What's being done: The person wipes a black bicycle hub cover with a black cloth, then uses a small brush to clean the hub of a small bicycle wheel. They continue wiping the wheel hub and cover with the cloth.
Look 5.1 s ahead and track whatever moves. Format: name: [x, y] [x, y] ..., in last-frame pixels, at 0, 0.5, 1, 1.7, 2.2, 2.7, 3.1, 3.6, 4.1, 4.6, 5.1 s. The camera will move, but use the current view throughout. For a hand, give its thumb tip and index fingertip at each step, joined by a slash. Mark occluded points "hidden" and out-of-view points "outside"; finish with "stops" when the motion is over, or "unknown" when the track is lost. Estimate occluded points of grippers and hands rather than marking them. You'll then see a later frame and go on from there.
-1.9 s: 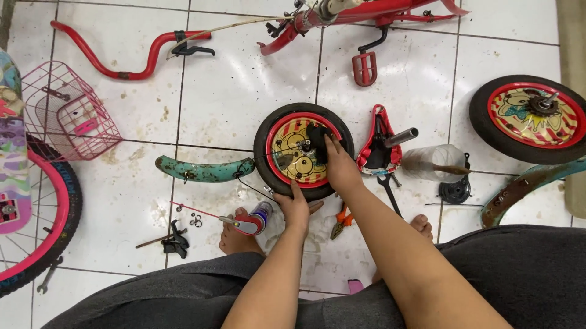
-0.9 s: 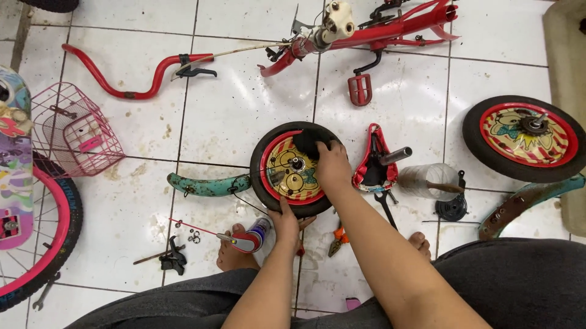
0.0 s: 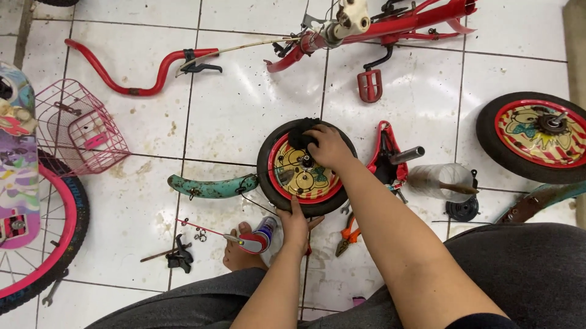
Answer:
black cloth: [303, 135] [325, 140] [321, 141] [321, 153] [297, 181] [311, 184] [307, 161] [296, 157] [303, 157] [294, 159] [295, 154]
right hand: [312, 143]/[305, 133] [329, 155]/[338, 146] [329, 157]/[327, 136] [316, 174]/[322, 159] [301, 202]/[294, 188] [310, 197]/[314, 186] [310, 169]/[313, 154] [302, 164]/[301, 150] [306, 152]/[312, 152] [298, 163]/[296, 153] [299, 159]/[305, 154]

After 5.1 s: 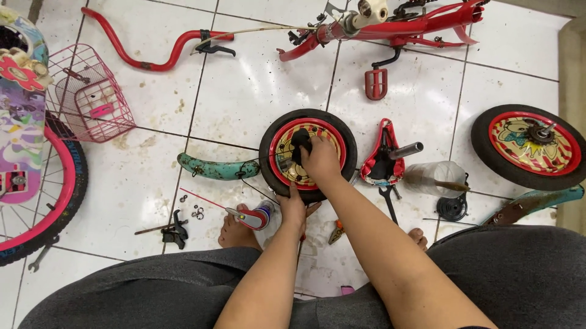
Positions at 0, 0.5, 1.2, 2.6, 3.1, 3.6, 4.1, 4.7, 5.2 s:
black cloth: [300, 143] [302, 150] [308, 151] [312, 178] [302, 192] [306, 188] [287, 142] [310, 129] [288, 126]
left hand: [297, 176]/[286, 187] [291, 181]/[283, 189] [291, 179]/[283, 188] [282, 179]/[281, 187] [277, 173]/[283, 184] [310, 192]/[291, 180] [278, 142]/[276, 130] [302, 131]/[303, 119] [279, 131]/[277, 126]
right hand: [303, 148]/[310, 145] [305, 152]/[306, 145] [309, 148]/[315, 139] [316, 187]/[316, 182] [295, 170]/[296, 165] [329, 175]/[330, 163] [314, 186]/[322, 163] [317, 187]/[314, 169] [317, 181]/[314, 166]

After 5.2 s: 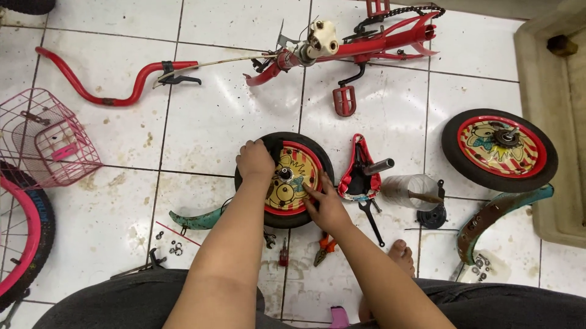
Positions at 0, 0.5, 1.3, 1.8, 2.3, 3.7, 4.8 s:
black cloth: [272, 149] [271, 148] [306, 150] [276, 143] [264, 155] [269, 143] [256, 159]
left hand: [264, 155]/[261, 150] [266, 152]/[260, 145] [297, 150]/[300, 147] [266, 147]/[265, 147] [252, 158]/[253, 156] [264, 152]/[260, 145] [241, 167]/[244, 165]
right hand: [306, 201]/[302, 186] [300, 194]/[334, 172] [302, 188]/[333, 170] [309, 183]/[333, 165] [315, 180]/[338, 164] [312, 180]/[331, 161] [318, 177]/[338, 162]

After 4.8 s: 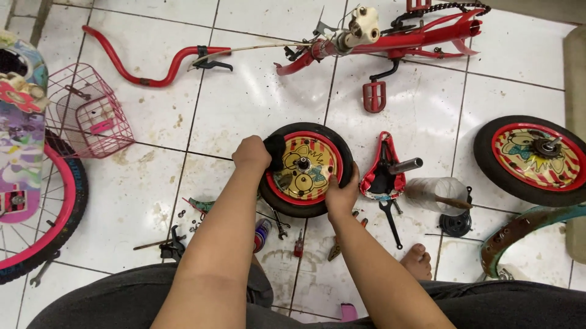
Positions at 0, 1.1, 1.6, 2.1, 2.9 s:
black cloth: [274, 150] [303, 159] [340, 160] [297, 179] [303, 177]
left hand: [258, 157]/[261, 155] [308, 150]/[292, 147] [308, 195]/[299, 194] [295, 199]/[294, 206] [285, 198]/[291, 204]
right hand: [333, 174]/[354, 160] [339, 173]/[354, 168] [337, 169]/[342, 151] [299, 206]/[297, 195] [308, 196]/[307, 192]

